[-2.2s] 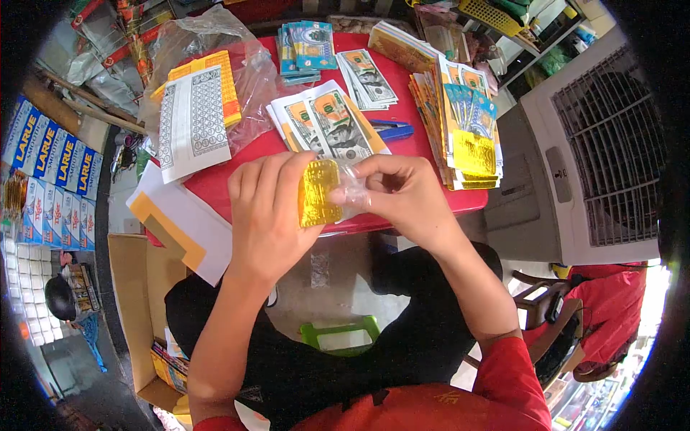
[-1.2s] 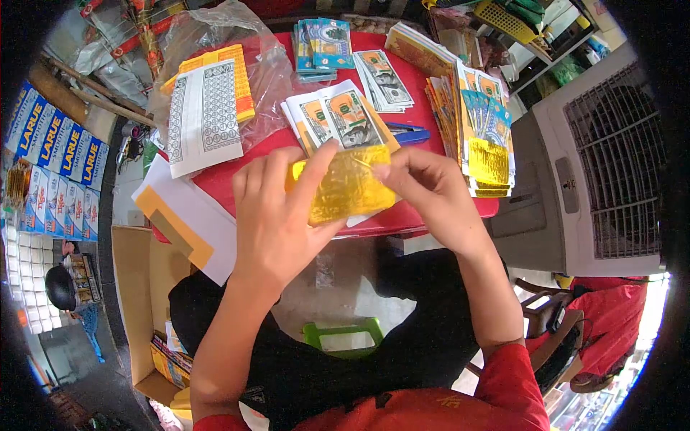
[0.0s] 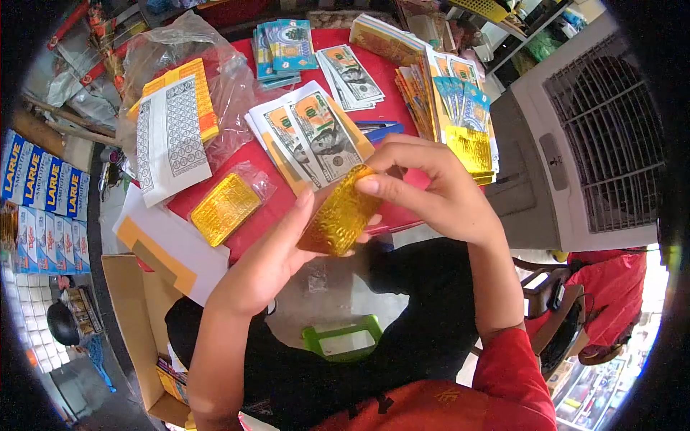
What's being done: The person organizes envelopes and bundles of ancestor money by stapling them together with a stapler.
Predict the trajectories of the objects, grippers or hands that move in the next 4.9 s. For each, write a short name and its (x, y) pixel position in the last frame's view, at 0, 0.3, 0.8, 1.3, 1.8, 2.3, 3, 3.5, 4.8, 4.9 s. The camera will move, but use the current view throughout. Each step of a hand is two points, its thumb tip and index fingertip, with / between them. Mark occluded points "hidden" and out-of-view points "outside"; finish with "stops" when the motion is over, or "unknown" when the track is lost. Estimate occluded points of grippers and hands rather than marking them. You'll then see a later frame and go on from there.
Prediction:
pair of gold foil cards with brown backs: (341, 212) (351, 179) (331, 162) (298, 163) (318, 158) (310, 176) (233, 160) (234, 162) (241, 163) (241, 163)
bunch of blue joss banknotes: hidden hidden hidden hidden hidden hidden (282, 39) (317, 40) (355, 242) (344, 250)
left hand: (296, 179)/(355, 188) (318, 187)/(345, 174) (335, 201)/(315, 155) (271, 179)/(233, 130) (277, 190)/(286, 159) (278, 186)/(269, 152) (209, 181)/(174, 140) (219, 171)/(190, 133) (355, 230)/(373, 226) (348, 236)/(365, 236)
right hand: (367, 190)/(366, 183) (353, 174)/(351, 141) (352, 174)/(356, 117) (357, 190)/(359, 178) (381, 169)/(359, 149) (374, 185)/(326, 183) (265, 57)/(292, 58) (307, 47)/(332, 29) (373, 213)/(372, 137) (371, 222)/(359, 152)

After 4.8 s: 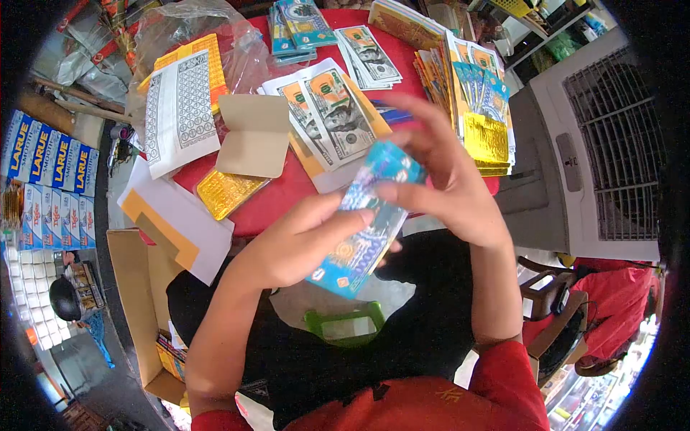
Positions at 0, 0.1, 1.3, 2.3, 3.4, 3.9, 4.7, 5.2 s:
bunch of blue joss banknotes: (364, 221) (353, 228) (319, 189) (340, 178) (334, 165) (340, 156) (338, 157) (338, 164)
left hand: (365, 208)/(384, 206) (358, 214)/(376, 217) (321, 155)/(362, 150) (329, 161)/(349, 154) (327, 157)/(324, 140) (310, 151)/(308, 139) (320, 161)/(305, 137) (311, 168)/(301, 146)
right hand: (386, 190)/(389, 112) (383, 200)/(374, 127) (347, 215)/(346, 192) (379, 158)/(372, 158) (373, 166)/(364, 149) (385, 154)/(377, 138) (384, 156)/(377, 134) (378, 168)/(368, 147)

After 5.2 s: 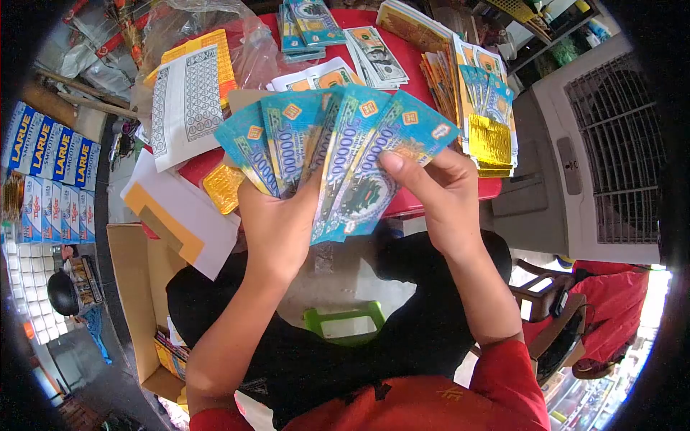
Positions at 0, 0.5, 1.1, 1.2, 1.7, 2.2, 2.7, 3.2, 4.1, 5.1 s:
bunch of blue joss banknotes: (350, 159) (353, 157) (359, 156) (362, 159) (369, 175) (468, 111) (484, 108) (461, 128) (383, 131) (381, 114)
smaller bunch of blue joss banknotes: hidden hidden hidden hidden (295, 152) (306, 178) (328, 17) (311, 21) stops
left hand: (323, 163)/(313, 142) (327, 159)/(314, 135) (320, 145)/(317, 134) (324, 151)/(321, 136) (339, 174)/(338, 155) (309, 160)/(331, 151) (329, 1)/(331, 4) (351, 19)/(346, 21) (348, 110)/(359, 101) (372, 106)/(378, 85)
right hand: (390, 164)/(380, 144) (390, 157)/(384, 145) (398, 154)/(390, 137) (395, 156)/(387, 139) (387, 162)/(376, 147) (507, 93)/(490, 92) (521, 99)/(504, 95) (489, 107)/(467, 102) (402, 117)/(395, 103) (389, 115)/(388, 87)

